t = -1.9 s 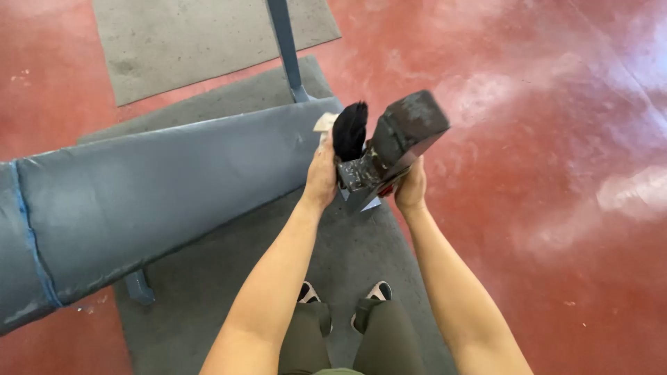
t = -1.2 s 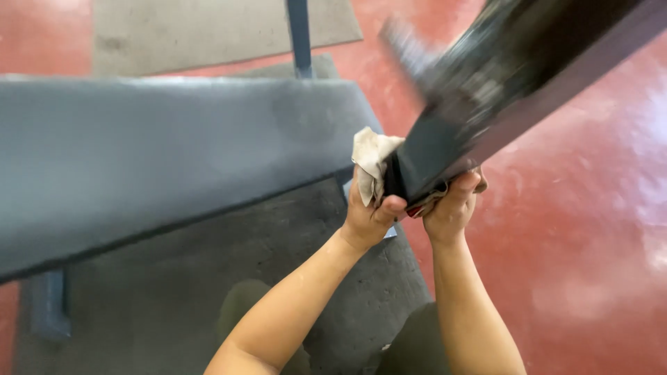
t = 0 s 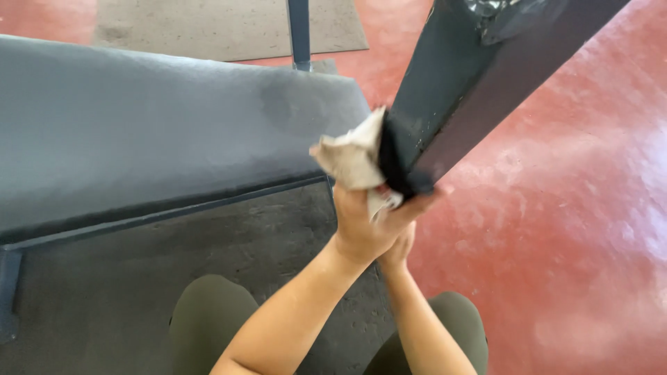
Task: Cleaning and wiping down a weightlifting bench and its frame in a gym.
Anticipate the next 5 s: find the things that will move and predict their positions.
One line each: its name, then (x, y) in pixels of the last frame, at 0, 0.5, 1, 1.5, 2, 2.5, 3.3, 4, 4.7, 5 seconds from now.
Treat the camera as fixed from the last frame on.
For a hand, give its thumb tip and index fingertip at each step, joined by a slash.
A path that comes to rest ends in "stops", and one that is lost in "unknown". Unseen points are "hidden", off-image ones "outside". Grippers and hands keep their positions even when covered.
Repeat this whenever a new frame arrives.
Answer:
cream and black rag bundle: (370, 161) (347, 223) (331, 122) (366, 140) (339, 212) (321, 120) (335, 186) (339, 183) (340, 199) (341, 176)
dirty tan rag: hidden (494, 148) (393, 208) (407, 191) (440, 150) (385, 201) (387, 207) (387, 217) stops
left hand: (434, 195)/(398, 148) (379, 252)/(360, 217) (298, 128)/(315, 149) (441, 179)/(393, 118) (377, 234)/(348, 201) (247, 154)/(319, 110) (344, 191)/(344, 186) (352, 195)/(341, 197) (340, 211)/(346, 207) (350, 187)/(345, 191)
right hand: (439, 209)/(411, 201) (466, 140)/(470, 114) (389, 196)/(385, 200) (420, 209)/(396, 188) (537, 120)/(450, 187) (401, 181)/(389, 174) (439, 193)/(396, 175) (433, 194)/(398, 192) (418, 199)/(394, 184) (430, 196)/(395, 194)

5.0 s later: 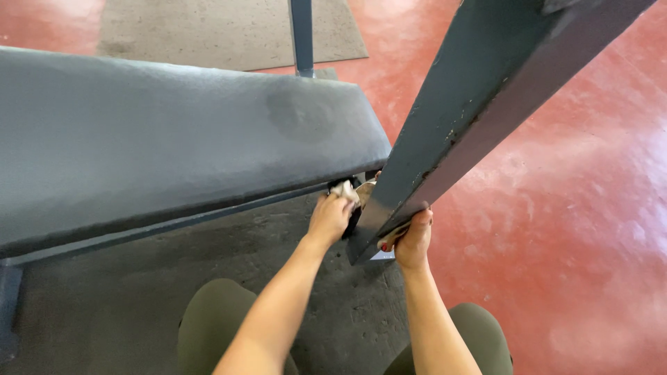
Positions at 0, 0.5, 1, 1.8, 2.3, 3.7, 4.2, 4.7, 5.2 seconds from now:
cream and black rag bundle: (345, 195) (347, 190) (340, 193) (351, 188) (359, 209) (352, 253) (453, 139) (368, 211) (360, 239)
dirty tan rag: (393, 236) (393, 235) (390, 240) (406, 221) (407, 229) (448, 198) (475, 196) (506, 194) (423, 223)
left hand: (355, 206)/(350, 210) (355, 192)/(353, 197) (350, 197)/(349, 194) (352, 202)/(347, 176) (404, 231)/(370, 185) (357, 276)/(366, 268) (513, 168)/(477, 149) (421, 241)/(372, 190) (388, 267)/(367, 227)
right hand: (438, 214)/(401, 212) (431, 216)/(401, 201) (434, 219)/(399, 204) (435, 186)/(416, 176) (429, 220)/(406, 222) (492, 178)/(493, 126) (398, 244)/(412, 216) (594, 257)/(560, 147) (375, 218)/(470, 206)

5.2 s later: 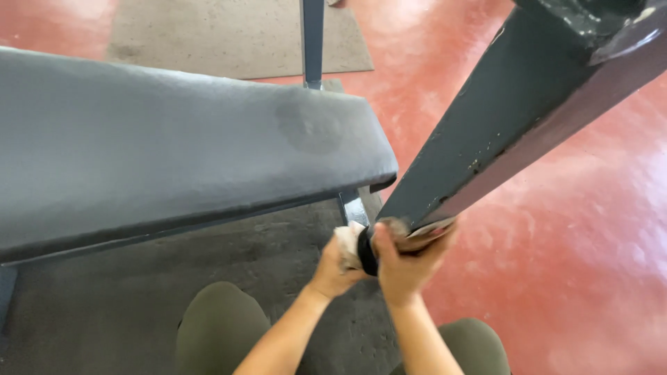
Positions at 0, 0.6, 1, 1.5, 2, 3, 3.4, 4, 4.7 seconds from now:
cream and black rag bundle: (355, 248) (444, 135) (390, 224) (340, 244) (383, 204) (337, 277) (350, 273) (351, 257) (387, 230)
dirty tan rag: (417, 233) (433, 241) (479, 201) (395, 246) (381, 265) (361, 292) (398, 277) (389, 263) (393, 264)
left hand: (382, 277)/(362, 237) (495, 185)/(454, 132) (425, 251)/(402, 213) (366, 263)/(347, 225) (431, 210)/(416, 185) (331, 267)/(354, 281) (361, 284)/(377, 296) (387, 275)/(357, 229) (440, 254)/(386, 191)
right hand: (371, 227)/(462, 218) (439, 242)/(426, 221) (535, 183)/(518, 141) (390, 245)/(403, 217) (392, 242)/(385, 227) (378, 264)/(361, 275) (422, 251)/(415, 249) (404, 243)/(379, 235) (426, 245)/(408, 231)

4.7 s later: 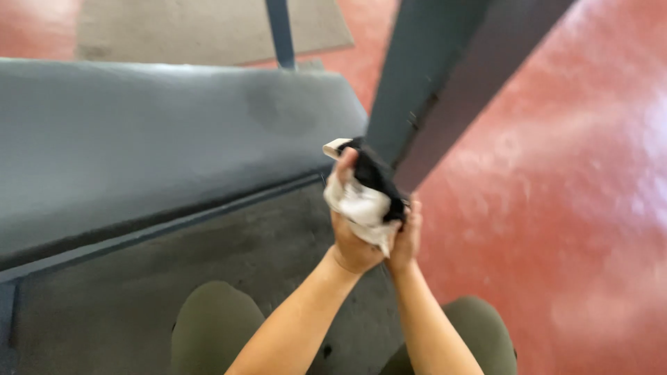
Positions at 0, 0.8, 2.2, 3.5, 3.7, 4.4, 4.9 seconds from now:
cream and black rag bundle: (365, 196) (326, 250) (322, 251) (335, 204) (340, 188) outside hidden
dirty tan rag: (388, 229) (394, 230) (381, 215) (384, 205) (373, 220) outside hidden
left hand: (421, 213)/(360, 156) (362, 246)/(359, 235) (351, 247)/(349, 228) (373, 220)/(352, 185) (357, 204)/(346, 169) outside unknown
right hand: (418, 207)/(399, 195) (395, 228)/(398, 225) (387, 217)/(375, 204) (390, 198)/(380, 178) (388, 199)/(378, 202) outside unknown

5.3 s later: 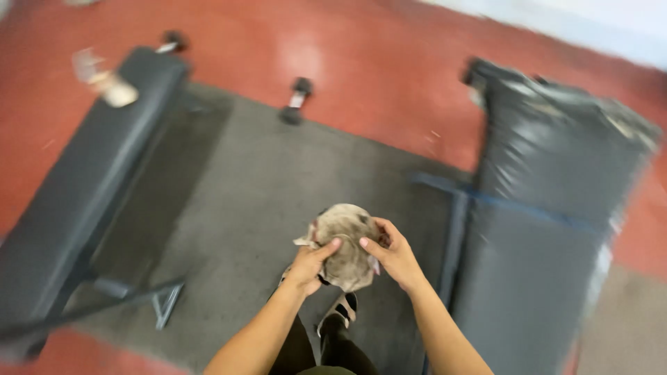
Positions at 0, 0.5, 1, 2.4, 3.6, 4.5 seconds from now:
cream and black rag bundle: (310, 237) (181, 253) (169, 191) (187, 159) (415, 129) (529, 95)
dirty tan rag: (346, 246) (213, 223) (199, 165) (218, 159) (433, 155) (539, 119)
spray bottle: (110, 87) (110, 87) (110, 87) (253, 110) (421, 180) (536, 127)
left hand: (338, 239)/(332, 232) (191, 216)/(185, 217) (178, 155)/(170, 165) (207, 154)/(209, 154) (441, 136)/(434, 141) (559, 100)/(539, 111)
right hand: (359, 242)/(365, 223) (257, 224)/(262, 190) (229, 160)/(253, 127) (290, 117)/(289, 120) (432, 182)/(445, 183) (524, 140)/(532, 145)

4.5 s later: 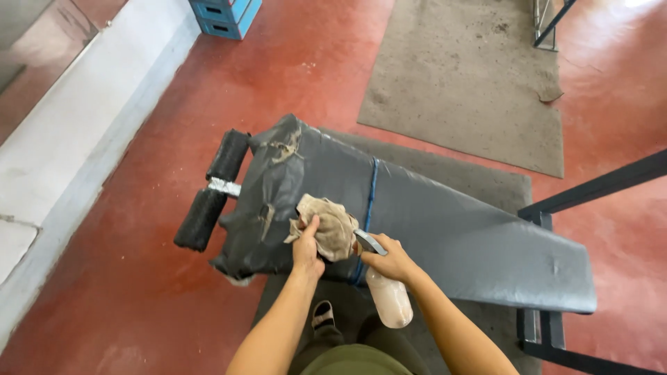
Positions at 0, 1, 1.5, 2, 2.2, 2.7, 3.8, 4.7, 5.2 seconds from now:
cream and black rag bundle: (296, 229) (283, 180) (277, 176) (264, 173) (248, 169) (236, 176) (366, 208) (458, 251) (503, 249)
dirty tan rag: (329, 226) (314, 185) (308, 185) (293, 173) (277, 165) (264, 169) (394, 221) (486, 270) (532, 274)
spray bottle: (387, 290) (331, 231) (310, 221) (308, 213) (304, 212) (320, 235) (439, 309) (550, 364) outside
left hand: (318, 210)/(313, 216) (305, 170)/(303, 174) (297, 166)/(299, 173) (282, 158)/(282, 166) (266, 150)/(268, 161) (253, 151)/(258, 165) (391, 204)/(385, 206) (491, 250)/(474, 251) (540, 254)/(521, 253)
right hand: (362, 259)/(360, 242) (327, 220)/(335, 209) (316, 210)/(331, 199) (314, 208)/(316, 206) (311, 208)/(314, 208) (318, 223)/(325, 213) (443, 278)/(458, 276) (550, 323)/(554, 318) (600, 350)/(605, 344)

